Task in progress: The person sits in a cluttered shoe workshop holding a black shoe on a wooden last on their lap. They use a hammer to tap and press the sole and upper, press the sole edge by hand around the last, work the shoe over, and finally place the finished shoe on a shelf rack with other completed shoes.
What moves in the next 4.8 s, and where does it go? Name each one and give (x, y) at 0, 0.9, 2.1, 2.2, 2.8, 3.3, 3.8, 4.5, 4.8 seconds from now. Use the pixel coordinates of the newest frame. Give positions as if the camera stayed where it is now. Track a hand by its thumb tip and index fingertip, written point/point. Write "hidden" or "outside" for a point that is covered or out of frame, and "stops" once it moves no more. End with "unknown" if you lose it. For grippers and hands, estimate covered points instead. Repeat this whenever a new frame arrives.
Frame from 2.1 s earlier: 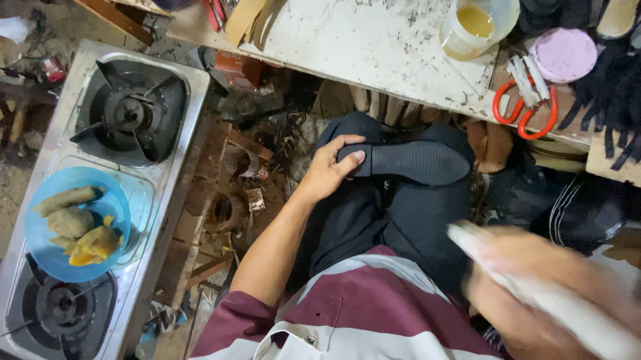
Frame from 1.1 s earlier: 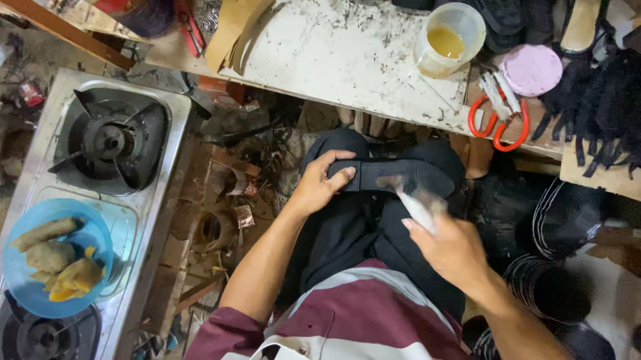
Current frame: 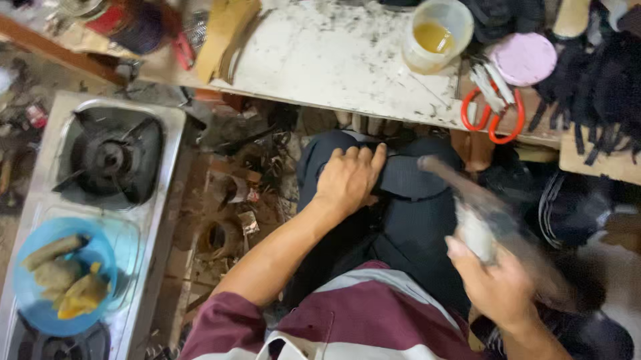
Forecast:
hammer with white-wrapped handle: (481, 235) (512, 287) (488, 254) (426, 199) (443, 196) (529, 216) (475, 224) (441, 215) (485, 246)
black soled shoe on wooden last: (393, 175) (393, 179) (381, 176) (379, 177) (394, 184) (394, 181) (396, 177) (381, 164) (379, 165)
left hand: (373, 200)/(380, 143) (371, 205)/(380, 146) (355, 201)/(347, 170) (357, 200)/(350, 164) (385, 209)/(387, 149) (383, 207)/(400, 145) (384, 210)/(405, 145) (349, 189)/(330, 140) (349, 186)/(332, 147)
right hand: (454, 244)/(459, 236) (454, 263)/(466, 255) (447, 236)/(441, 233) (415, 215)/(422, 197) (439, 216)/(457, 202) (489, 229)/(507, 212) (474, 242)/(490, 230) (431, 231)/(438, 216) (420, 235)/(425, 230)

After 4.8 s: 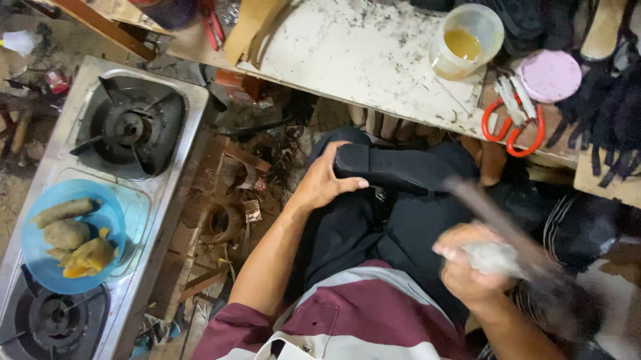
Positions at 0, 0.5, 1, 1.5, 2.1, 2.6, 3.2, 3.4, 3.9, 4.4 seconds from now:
hammer with white-wrapped handle: (499, 258) (395, 204) (476, 282) (387, 210) (532, 303) (429, 202) (529, 261) (456, 213) (429, 138) (396, 90)
black soled shoe on wooden last: (396, 168) (398, 170) (394, 175) (395, 183) (398, 186) (383, 177) (405, 181) (402, 180) (336, 184) (329, 192)
left hand: (363, 186)/(351, 146) (361, 187)/(351, 148) (363, 199)/(345, 156) (361, 209)/(346, 167) (362, 209)/(348, 166) (358, 202)/(357, 149) (380, 180)/(388, 158) (378, 192)/(385, 152) (334, 223)/(313, 172) (335, 220)/(332, 180)
right hand: (433, 241)/(438, 236) (402, 225)/(410, 210) (397, 258)/(398, 239) (383, 229)/(390, 210) (434, 262)/(453, 228) (419, 231)/(434, 218) (484, 252)/(477, 252) (441, 227)/(457, 220) (426, 158)/(440, 130) (406, 120)/(411, 87)

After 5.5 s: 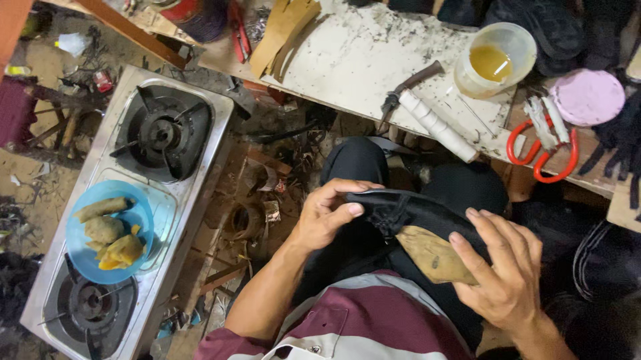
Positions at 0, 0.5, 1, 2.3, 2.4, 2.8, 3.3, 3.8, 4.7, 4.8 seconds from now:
hammer with white-wrapped handle: (426, 116) (426, 116) (426, 116) (426, 116) (426, 116) (425, 114) (500, 235) (491, 252) (484, 271) (479, 277)
black soled shoe on wooden last: (421, 230) (409, 227) (425, 227) (411, 254) (403, 258) (404, 229) (414, 240) stops
left hand: (359, 210)/(363, 192) (358, 209)/(367, 177) (355, 186)/(362, 179) (400, 250)/(411, 216) (398, 232)/(410, 204) (420, 192)/(423, 170) (433, 204)/(432, 192) (434, 213)/(431, 200) stops
right hand: (456, 271)/(452, 232) (438, 277)/(447, 228) (478, 260)/(457, 227) (469, 228)/(462, 201) (459, 228)/(450, 202) (426, 125)/(437, 99) (471, 225)/(476, 199) (466, 243)/(464, 210) (469, 261)/(461, 218) (477, 260)/(451, 220)

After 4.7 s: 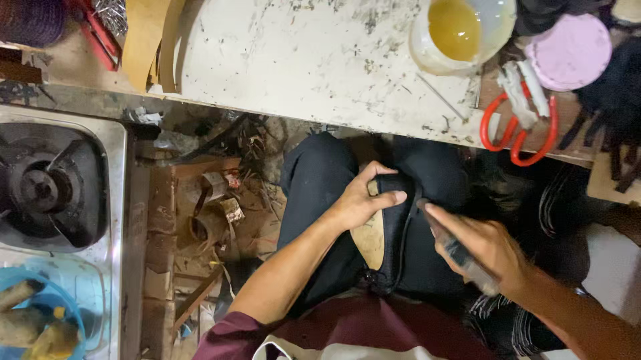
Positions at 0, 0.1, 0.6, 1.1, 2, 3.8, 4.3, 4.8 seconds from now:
hammer with white-wrapped handle: (461, 254) (456, 257) (456, 175) (367, 53) (386, 67) stops
black soled shoe on wooden last: (385, 230) (383, 230) (366, 229) (327, 275) (381, 202) hidden hidden hidden
left hand: (401, 197)/(394, 180) (401, 198)/(394, 181) (366, 185)/(367, 164) (336, 295)/(324, 247) (330, 214)/(318, 178) unknown
right hand: (445, 245)/(432, 203) (452, 238)/(420, 201) (415, 179)/(427, 128) (352, 65)/(347, 28) (398, 244)/(395, 192) unknown

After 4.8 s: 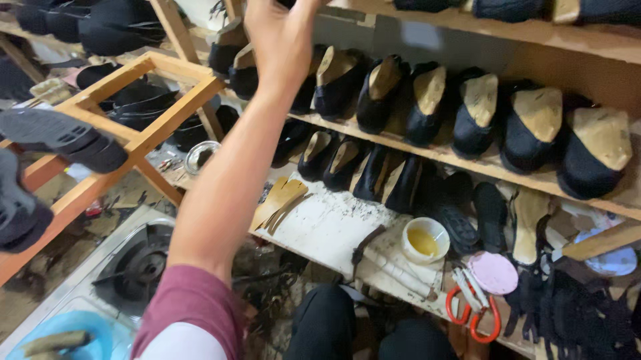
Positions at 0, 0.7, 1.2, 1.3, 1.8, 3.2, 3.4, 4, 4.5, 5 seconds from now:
black shoe on last with tan shank strip: (287, 3) outside outside outside outside outside outside outside outside outside
black rubber sole: (490, 216) (490, 216) (490, 216) (490, 216) (490, 216) (490, 216) (487, 211) outside outside outside
left hand: (305, 18)/(286, 9) outside outside outside outside (341, 338)/(359, 345) (345, 339)/(361, 345) (340, 333)/(348, 341) (339, 349)/(358, 345) outside/(361, 346)
right hand: (367, 356)/(370, 329) outside/(401, 354) outside outside outside (444, 231)/(460, 220) (467, 220)/(476, 215) outside outside outside

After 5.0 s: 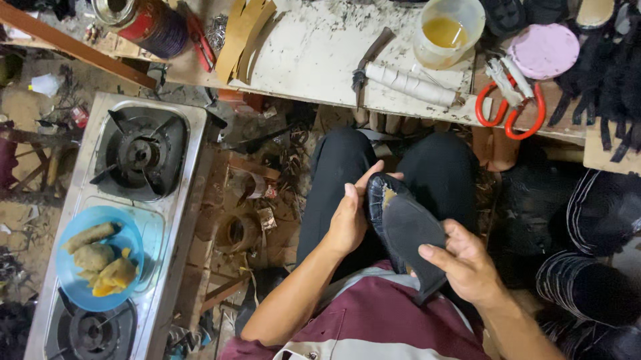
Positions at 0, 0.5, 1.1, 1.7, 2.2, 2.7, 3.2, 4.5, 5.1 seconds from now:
black shoe on last with tan shank strip: (386, 220) (386, 231) (386, 236) (379, 247) (366, 252) (361, 255) (347, 253) (357, 259) (403, 210)
black rubber sole: (418, 240) (409, 233) (405, 240) (380, 260) (367, 259) (360, 262) (349, 261) (357, 271) (411, 223)
left hand: (348, 184)/(383, 163) (353, 192)/(387, 164) (381, 212)/(383, 179) (348, 234)/(353, 213) (334, 240)/(336, 227) (330, 244)/(330, 230) (321, 251)/(322, 240) (335, 254)/(331, 242) (380, 253)/(373, 227)
right hand: (426, 249)/(427, 238) (421, 239)/(422, 229) (419, 250)/(420, 240) (393, 270)/(394, 260) (379, 270)/(380, 261) (372, 270)/(376, 260) (356, 269)/(361, 256) (388, 278)/(394, 270) (423, 217)/(429, 192)

